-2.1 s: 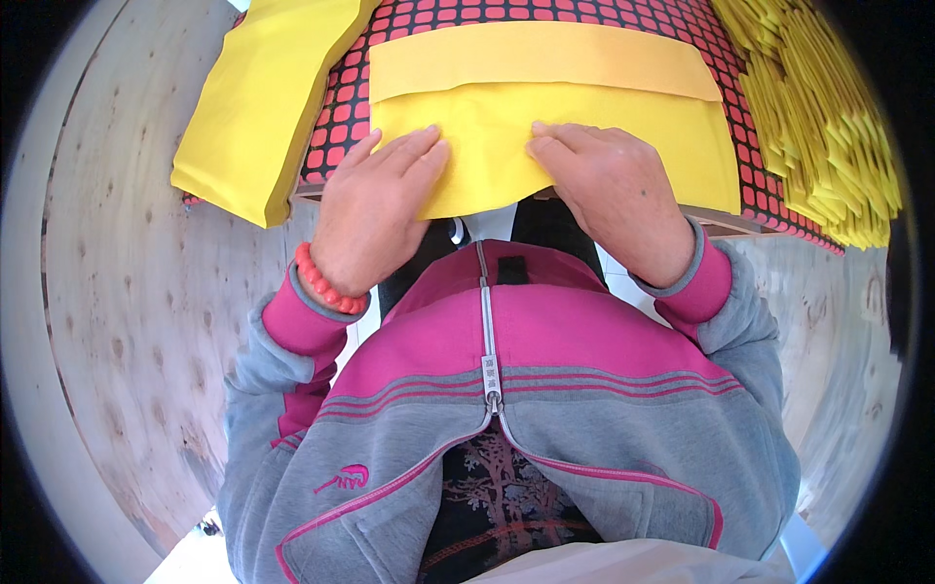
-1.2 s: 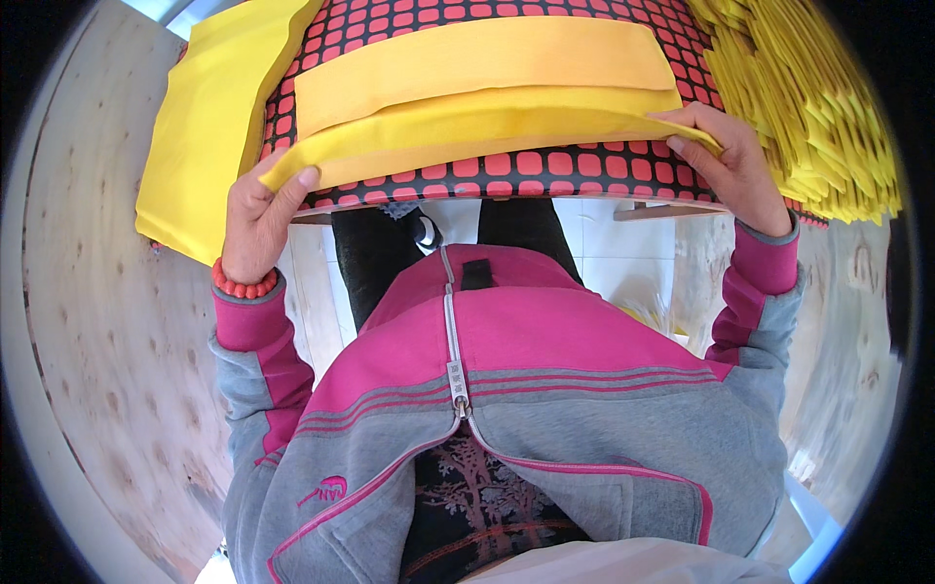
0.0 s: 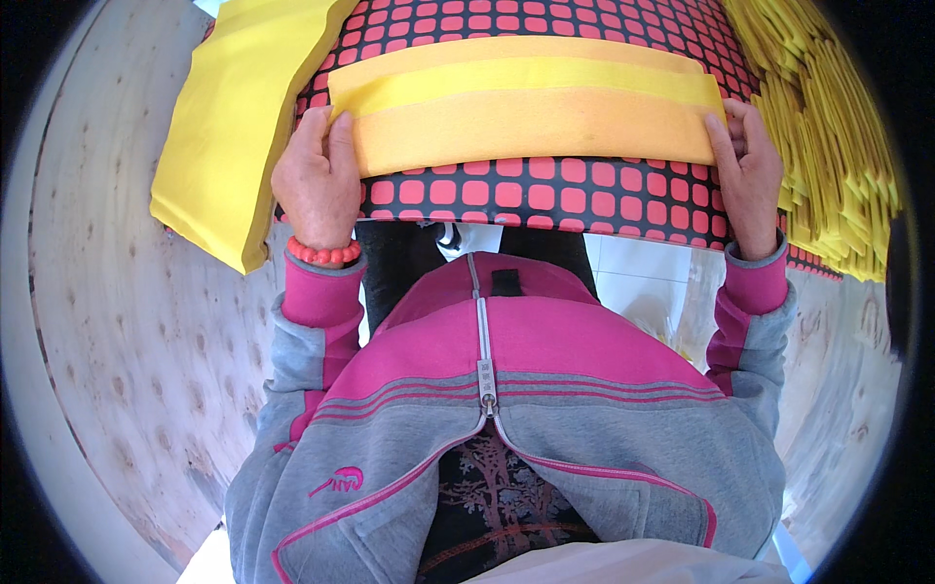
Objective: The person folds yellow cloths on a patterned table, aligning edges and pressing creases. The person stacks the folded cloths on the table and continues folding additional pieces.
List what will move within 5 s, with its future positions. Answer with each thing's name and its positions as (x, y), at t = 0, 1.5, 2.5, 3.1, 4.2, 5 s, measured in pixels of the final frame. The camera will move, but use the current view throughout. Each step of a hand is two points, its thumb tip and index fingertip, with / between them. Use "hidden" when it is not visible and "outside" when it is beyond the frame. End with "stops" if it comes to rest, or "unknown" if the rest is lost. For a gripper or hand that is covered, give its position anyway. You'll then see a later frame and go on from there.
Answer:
folded yellow cloth with orange bands: (523, 99) (513, 100) (559, 100) (559, 102) (559, 104) (517, 107)
left hand: (344, 120)/(339, 118) (529, 176)/(523, 99) (559, 137)/(553, 69) (562, 143)/(556, 77) (554, 135)/(560, 76) (403, 192)/(381, 139)
right hand: (712, 115)/(718, 102) (709, 111)/(717, 82) (580, 170)/(599, 131) (674, 176)/(707, 165) (674, 171)/(703, 161) (591, 127)/(596, 59)

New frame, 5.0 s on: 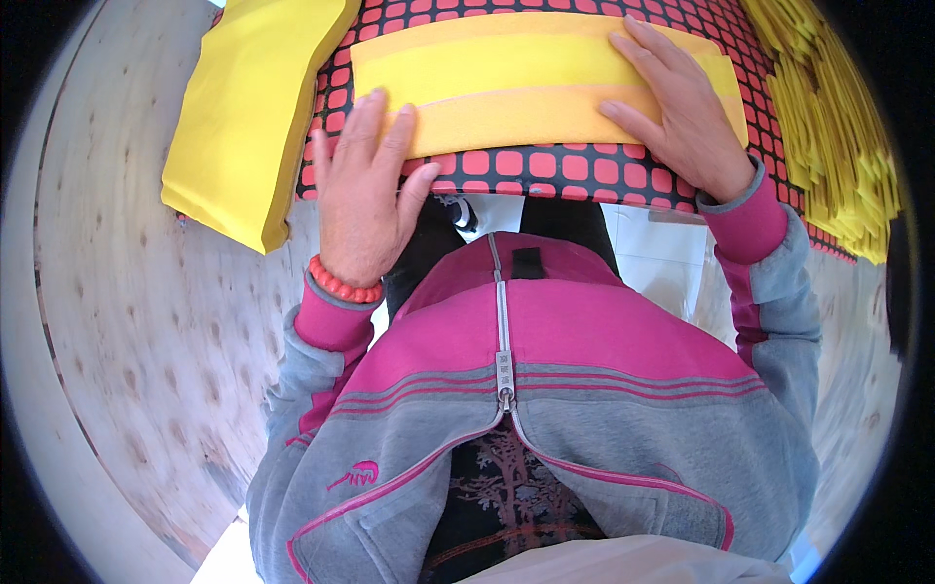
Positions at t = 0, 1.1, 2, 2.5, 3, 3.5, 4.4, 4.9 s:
folded yellow cloth with orange bands: (544, 80) (575, 81) (561, 78) (552, 77) (550, 70) (536, 170) (535, 101) (533, 54)
left hand: (429, 165)/(406, 112) (574, 105)/(545, 34) (422, 90)/(383, 40) (577, 87)/(562, 28) (410, 165)/(384, 111) (523, 185)/(560, 173) unknown
right hand: (615, 102)/(618, 36) (697, 160)/(724, 138) (708, 85)/(711, 51) (587, 44)/(574, 2) (696, 48)/(693, 21) (692, 217)/(699, 214) unknown

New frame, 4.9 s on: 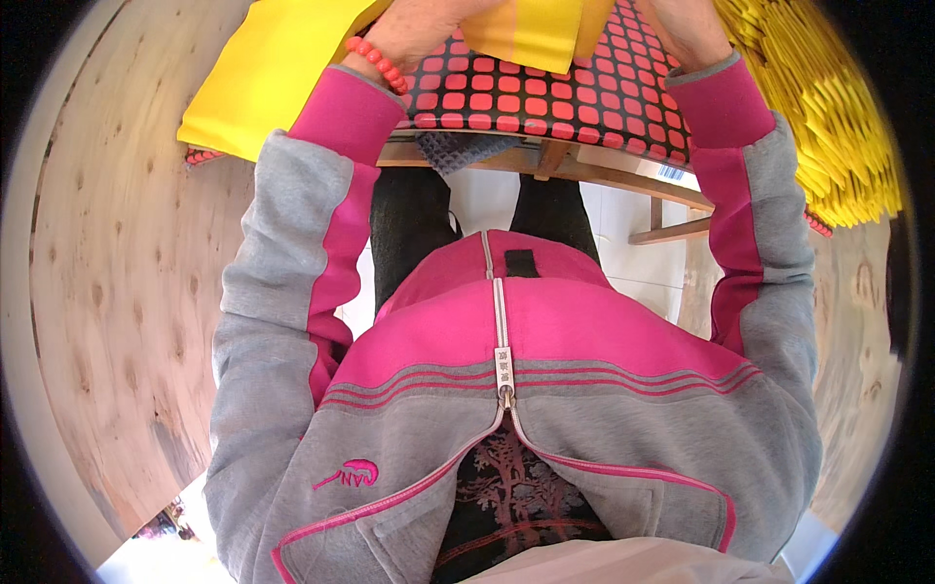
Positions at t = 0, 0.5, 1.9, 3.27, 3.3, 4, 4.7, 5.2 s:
folded yellow cloth with orange bands: (533, 22) outside (519, 27) (514, 35) (514, 37) (502, 53) (507, 76) (533, 65)
left hand: outside (493, 20)/(499, 20) (533, 162)/(527, 67) (519, 151)/(551, 96) (518, 152)/(550, 97) (407, 119)/(458, 133) (460, 110)/(489, 122) (525, 153)/(536, 154)
right hand: outside outside outside outside outside outside (619, 146)/(586, 171) (581, 171)/(557, 154)

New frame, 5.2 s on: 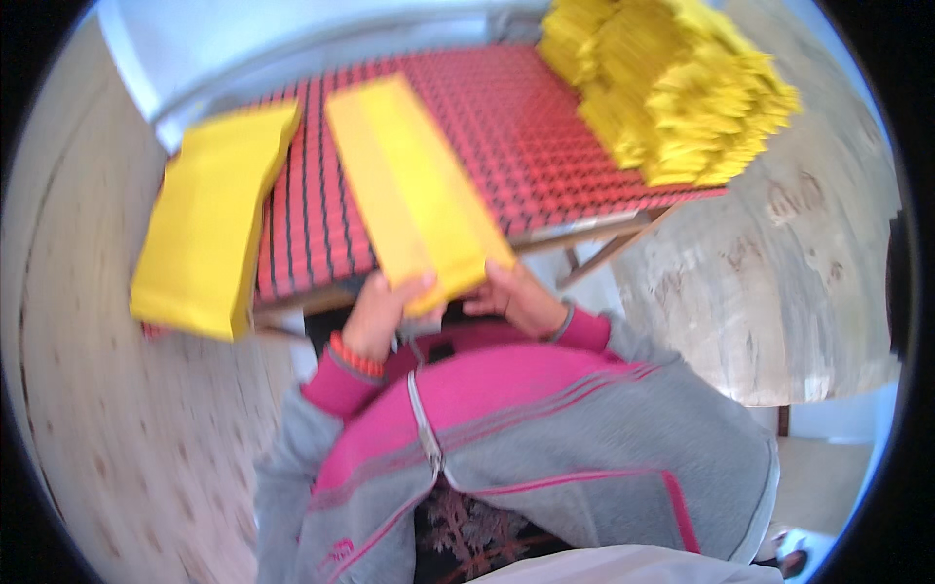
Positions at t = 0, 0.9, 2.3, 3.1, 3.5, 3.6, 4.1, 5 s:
folded yellow cloth with orange bands: (412, 190) (439, 185) (701, 5) outside outside outside hidden hidden
left hand: (427, 270)/(438, 266) (476, 271)/(481, 273) outside outside outside outside (326, 45)/(343, 65) (229, 375)/(243, 382)
right hand: (478, 266)/(456, 256) (490, 249)/(489, 224) (817, 64)/(790, 27) (770, 20)/(743, 26) (807, 41)/(788, 38) (827, 57)/(813, 52) (568, 223)/(569, 222) (404, 258)/(394, 250)

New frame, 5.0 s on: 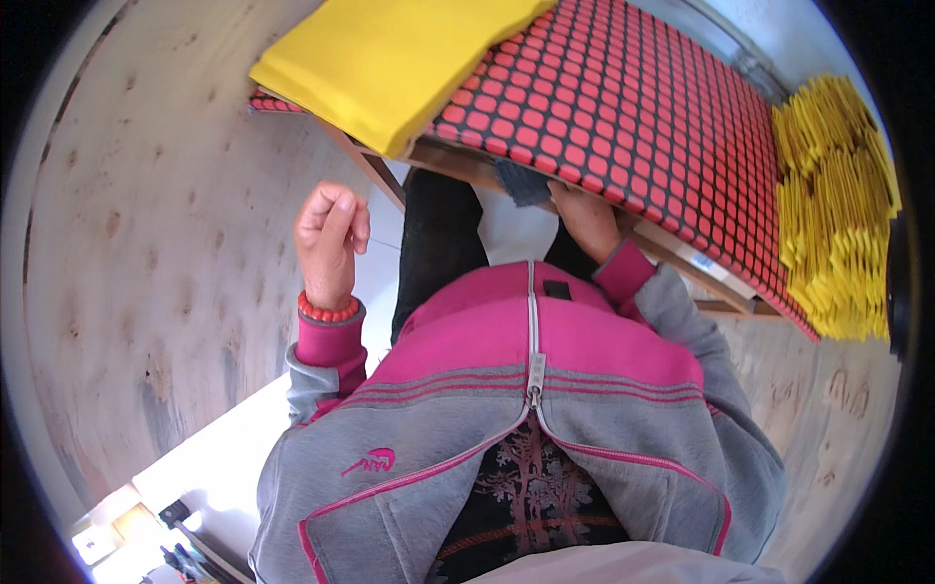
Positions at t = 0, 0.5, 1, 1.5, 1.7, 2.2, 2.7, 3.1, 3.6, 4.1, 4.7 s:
flat yellow cloth sheet: (392, 51) (392, 51) (392, 51) (472, 63) (468, 63) (461, 59) (460, 61) (459, 57) (442, 80) (420, 121) (440, 72)
left hand: (343, 193)/(354, 208) (300, 146)/(314, 139) (347, 104)/(366, 91) (349, 113)/(364, 101) (351, 129)/(362, 117) (370, 128)/(367, 120) (357, 116)/(354, 115) (354, 130)/(361, 129) (360, 132)/(371, 120) (354, 131)/(374, 116) (349, 122)/(370, 108)
right hand: (562, 190)/(555, 177) (562, 197)/(567, 177) (430, 163)/(418, 153) (406, 142)/(391, 134) (404, 134)/(396, 124) (395, 126)/(393, 109) (394, 130)/(391, 112) (395, 130)/(393, 114) (401, 122)/(401, 96) (535, 215)/(528, 200) (533, 226)/(533, 206)

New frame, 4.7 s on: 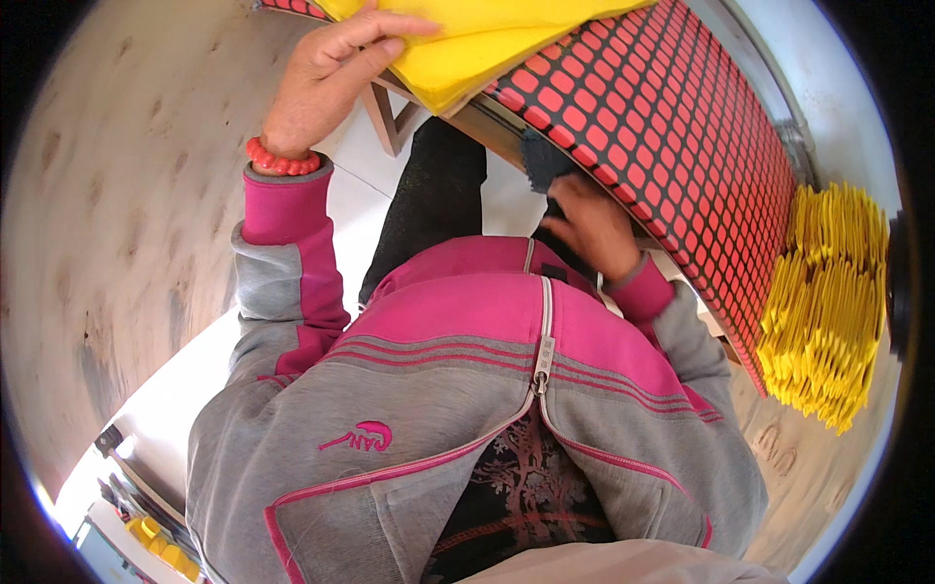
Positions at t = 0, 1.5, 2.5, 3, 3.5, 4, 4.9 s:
flat yellow cloth sheet: (475, 15) outside outside (458, 2) (464, 4) (452, 5) (473, 29)
left hand: (387, 44)/(419, 35) (391, 40)/(385, 27) (388, 37)/(379, 32) (373, 34)/(383, 26) (395, 47)/(401, 29) (377, 41)/(385, 32) (395, 53)/(413, 44)
right hand: (547, 215)/(554, 195) (467, 72)/(476, 44) (472, 87)/(475, 66) (471, 74)/(486, 56) (477, 54)/(488, 33) (469, 76)/(483, 56) (471, 178)/(476, 161)

